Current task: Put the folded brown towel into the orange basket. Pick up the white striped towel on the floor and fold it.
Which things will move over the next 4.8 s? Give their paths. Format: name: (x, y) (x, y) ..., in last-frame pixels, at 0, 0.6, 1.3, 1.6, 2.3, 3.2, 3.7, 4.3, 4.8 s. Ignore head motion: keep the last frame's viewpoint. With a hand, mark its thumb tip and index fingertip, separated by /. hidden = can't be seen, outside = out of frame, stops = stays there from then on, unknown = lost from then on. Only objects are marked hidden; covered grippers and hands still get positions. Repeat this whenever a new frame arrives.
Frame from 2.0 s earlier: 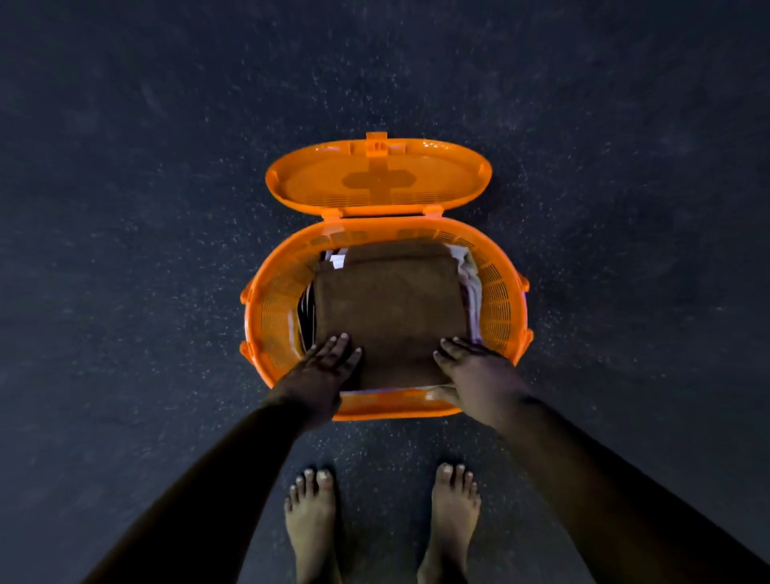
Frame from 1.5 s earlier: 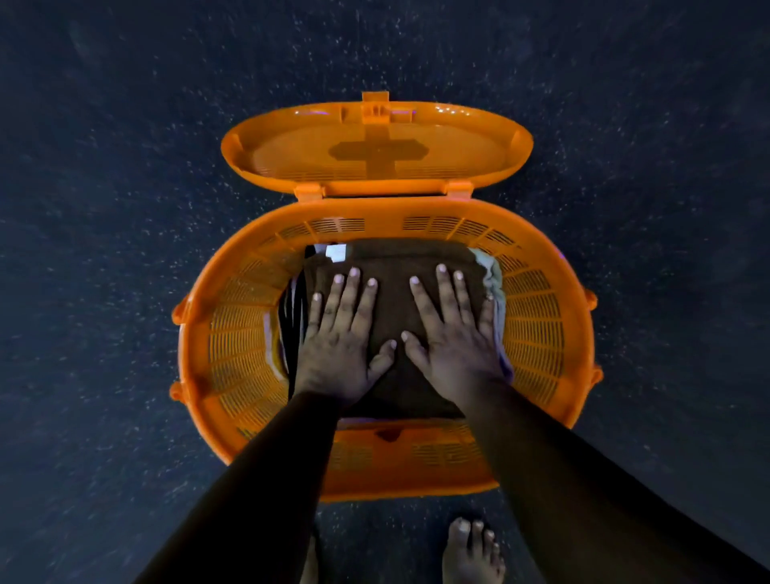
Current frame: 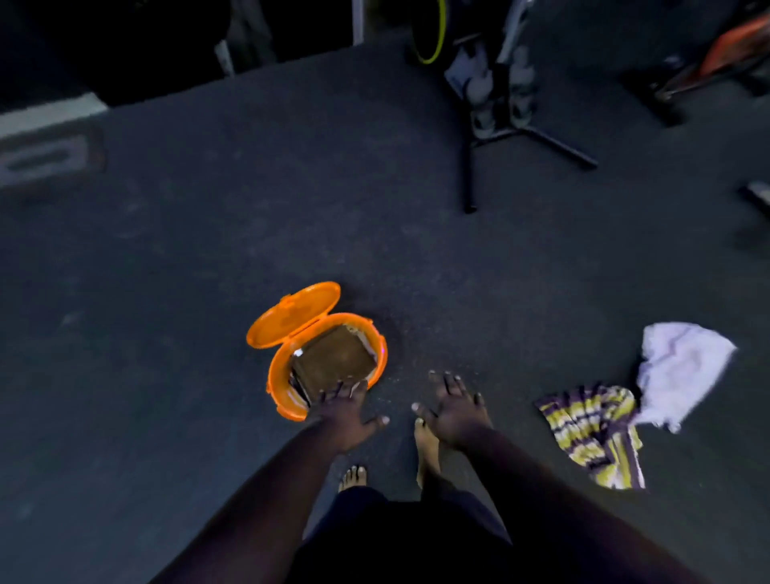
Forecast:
white striped towel: (680, 370) (680, 370) (680, 370) (680, 370) (680, 370) (678, 372) outside outside outside
left hand: (391, 416)/(367, 373) (608, 544)/(597, 452) outside outside outside/(760, 394) (655, 406)/(630, 385) outside/(731, 374) outside outside
right hand: (418, 406)/(441, 373) outside/(691, 532) outside outside outside (658, 415)/(659, 418) outside outside outside

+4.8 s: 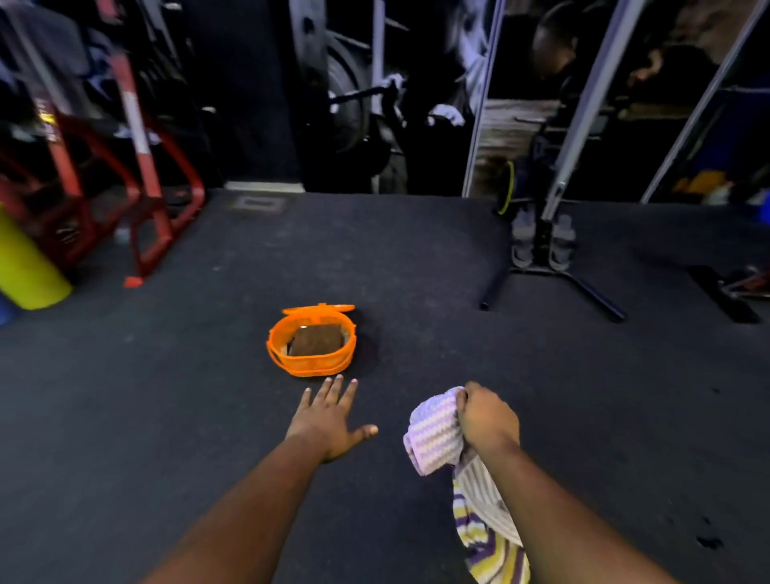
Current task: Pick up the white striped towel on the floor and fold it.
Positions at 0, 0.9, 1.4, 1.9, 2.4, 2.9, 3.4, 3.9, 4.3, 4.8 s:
white striped towel: (455, 455) (302, 371) (279, 320) (257, 301) (251, 295) (243, 293) (262, 287) (247, 273) (241, 268) (249, 273)
left hand: (373, 423)/(347, 375) (199, 331)/(194, 295) (211, 280)/(205, 258) (222, 253)/(235, 250) (223, 227)/(213, 233) (229, 224)/(224, 228) (208, 236)/(206, 234) (216, 208)/(222, 217) (189, 204)/(193, 207) (206, 238)/(196, 237)
right hand: (457, 387)/(461, 397) (292, 280)/(298, 294) (271, 239)/(278, 251) (253, 223)/(258, 232) (257, 235)/(257, 241) (251, 233)/(246, 231) (301, 228)/(301, 226) (241, 209)/(247, 208) (268, 216)/(277, 215) (270, 205)/(274, 211)

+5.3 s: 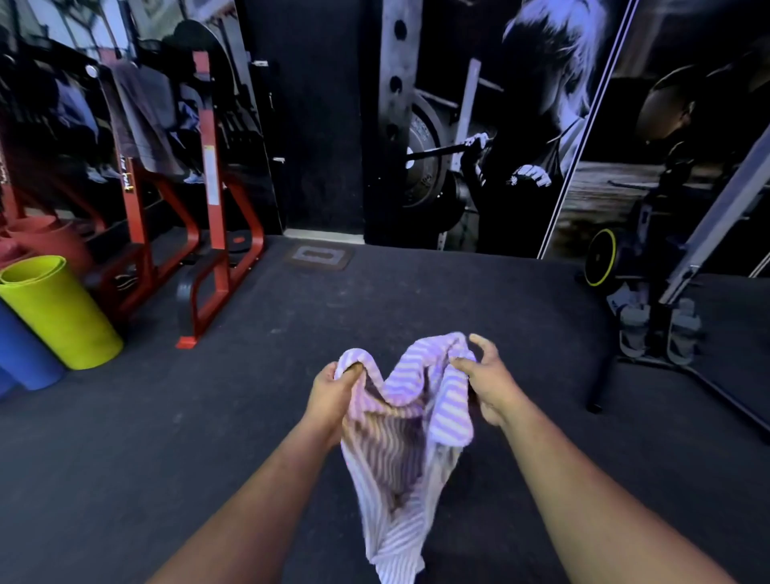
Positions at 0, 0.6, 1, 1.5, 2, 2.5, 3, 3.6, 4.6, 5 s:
white striped towel: (401, 446) (406, 437) (397, 455) (407, 457) (416, 472) (399, 439) (419, 393) (426, 392) (420, 409) (413, 422)
left hand: (363, 371)/(361, 375) (386, 365)/(390, 366) (378, 376)/(370, 377) (389, 370)/(384, 378) (415, 379)/(419, 384) (338, 331)/(344, 330) (310, 286)/(315, 297) (373, 326)/(356, 311) (346, 305)/(356, 299) (371, 378)/(359, 361)
right hand: (452, 365)/(461, 346) (445, 382)/(447, 360) (452, 390)/(439, 370) (427, 368)/(441, 387) (412, 346)/(426, 375) (466, 407)/(480, 410) (524, 281)/(522, 303) (519, 272)/(535, 285) (507, 306)/(511, 314) (478, 318)/(481, 320)

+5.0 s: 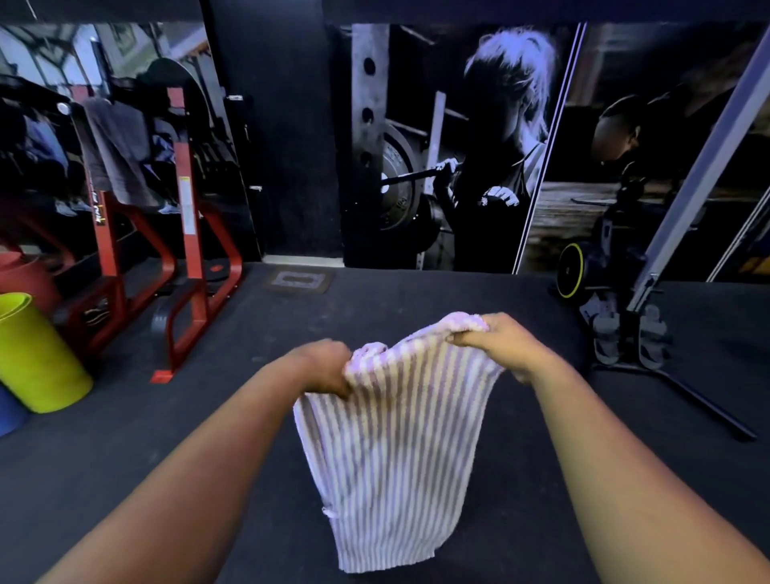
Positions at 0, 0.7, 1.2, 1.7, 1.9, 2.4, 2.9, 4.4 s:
white striped towel: (395, 440) (402, 405) (394, 419) (380, 445) (396, 410) (410, 431) (448, 418) (377, 419)
left hand: (351, 399)/(339, 383) (384, 376)/(404, 395) (372, 357)/(374, 349) (367, 399)/(363, 381) (334, 380)/(337, 370) (312, 373)/(321, 381) (394, 403)/(389, 424) (318, 385)/(304, 379)
right hand: (451, 333)/(455, 336) (419, 331)/(416, 329) (416, 422)/(415, 424) (429, 367)/(421, 385) (474, 342)/(465, 345) (466, 331)/(458, 333) (434, 317)/(450, 323) (459, 352)/(454, 343)

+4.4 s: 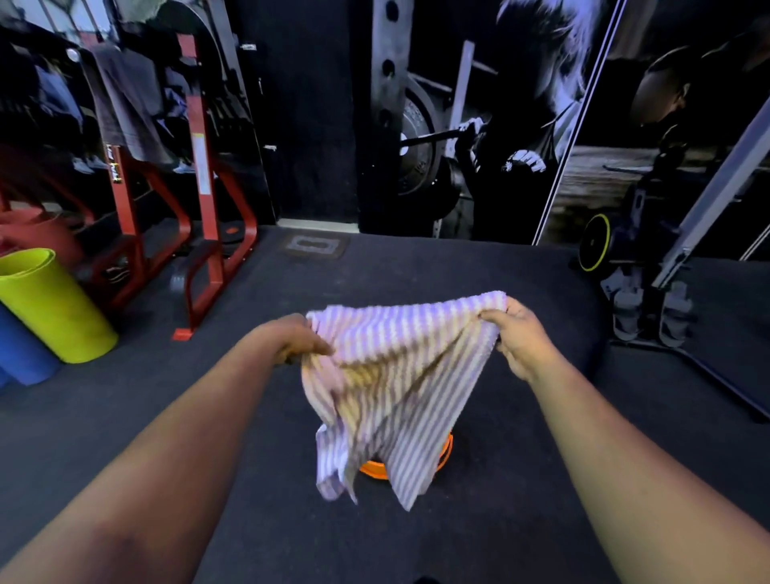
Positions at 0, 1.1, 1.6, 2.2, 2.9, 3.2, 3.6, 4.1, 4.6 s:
white striped towel: (395, 383) (406, 390) (402, 369) (422, 383) (409, 380) (395, 360) (401, 381) (403, 367) (403, 365)
left hand: (335, 347)/(322, 340) (328, 321)/(329, 300) (330, 287)/(325, 296) (345, 324)/(349, 321) (345, 310)/(348, 311) (353, 322)/(349, 314) (339, 312)/(309, 315) (329, 337)/(333, 310) (336, 319)/(319, 313)
right hand: (481, 319)/(477, 310) (499, 330)/(496, 310) (506, 307)/(514, 308) (502, 322)/(493, 312) (492, 336)/(490, 333) (485, 332)/(483, 332) (494, 313)/(508, 307) (495, 322)/(493, 308) (494, 339)/(496, 330)

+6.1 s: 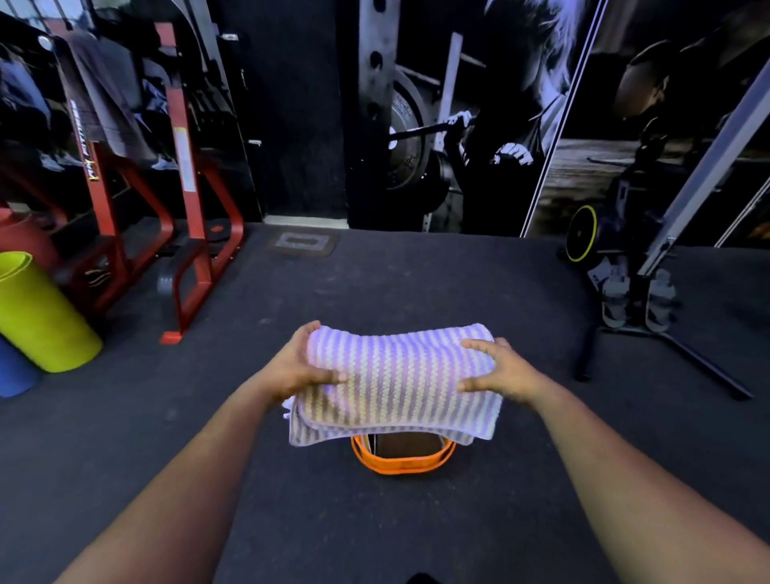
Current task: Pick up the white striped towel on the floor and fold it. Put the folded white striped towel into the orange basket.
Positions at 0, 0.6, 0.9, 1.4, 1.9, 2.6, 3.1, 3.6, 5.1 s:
white striped towel: (397, 383) (404, 388) (414, 382) (404, 385) (402, 431) stops
left hand: (345, 382)/(326, 332) (352, 376)/(361, 355) (368, 378)/(382, 371) (371, 394)/(380, 385) (378, 454)/(380, 440) (403, 445)/(392, 427) (403, 443)/(392, 426) (410, 403)/(397, 396) outside
right hand: (460, 391)/(460, 348) (464, 386)/(458, 364) (462, 377)/(449, 372) (437, 391)/(428, 383) (425, 453)/(425, 439) (405, 441)/(413, 423) (405, 440)/(413, 421) (423, 402)/(438, 402) outside

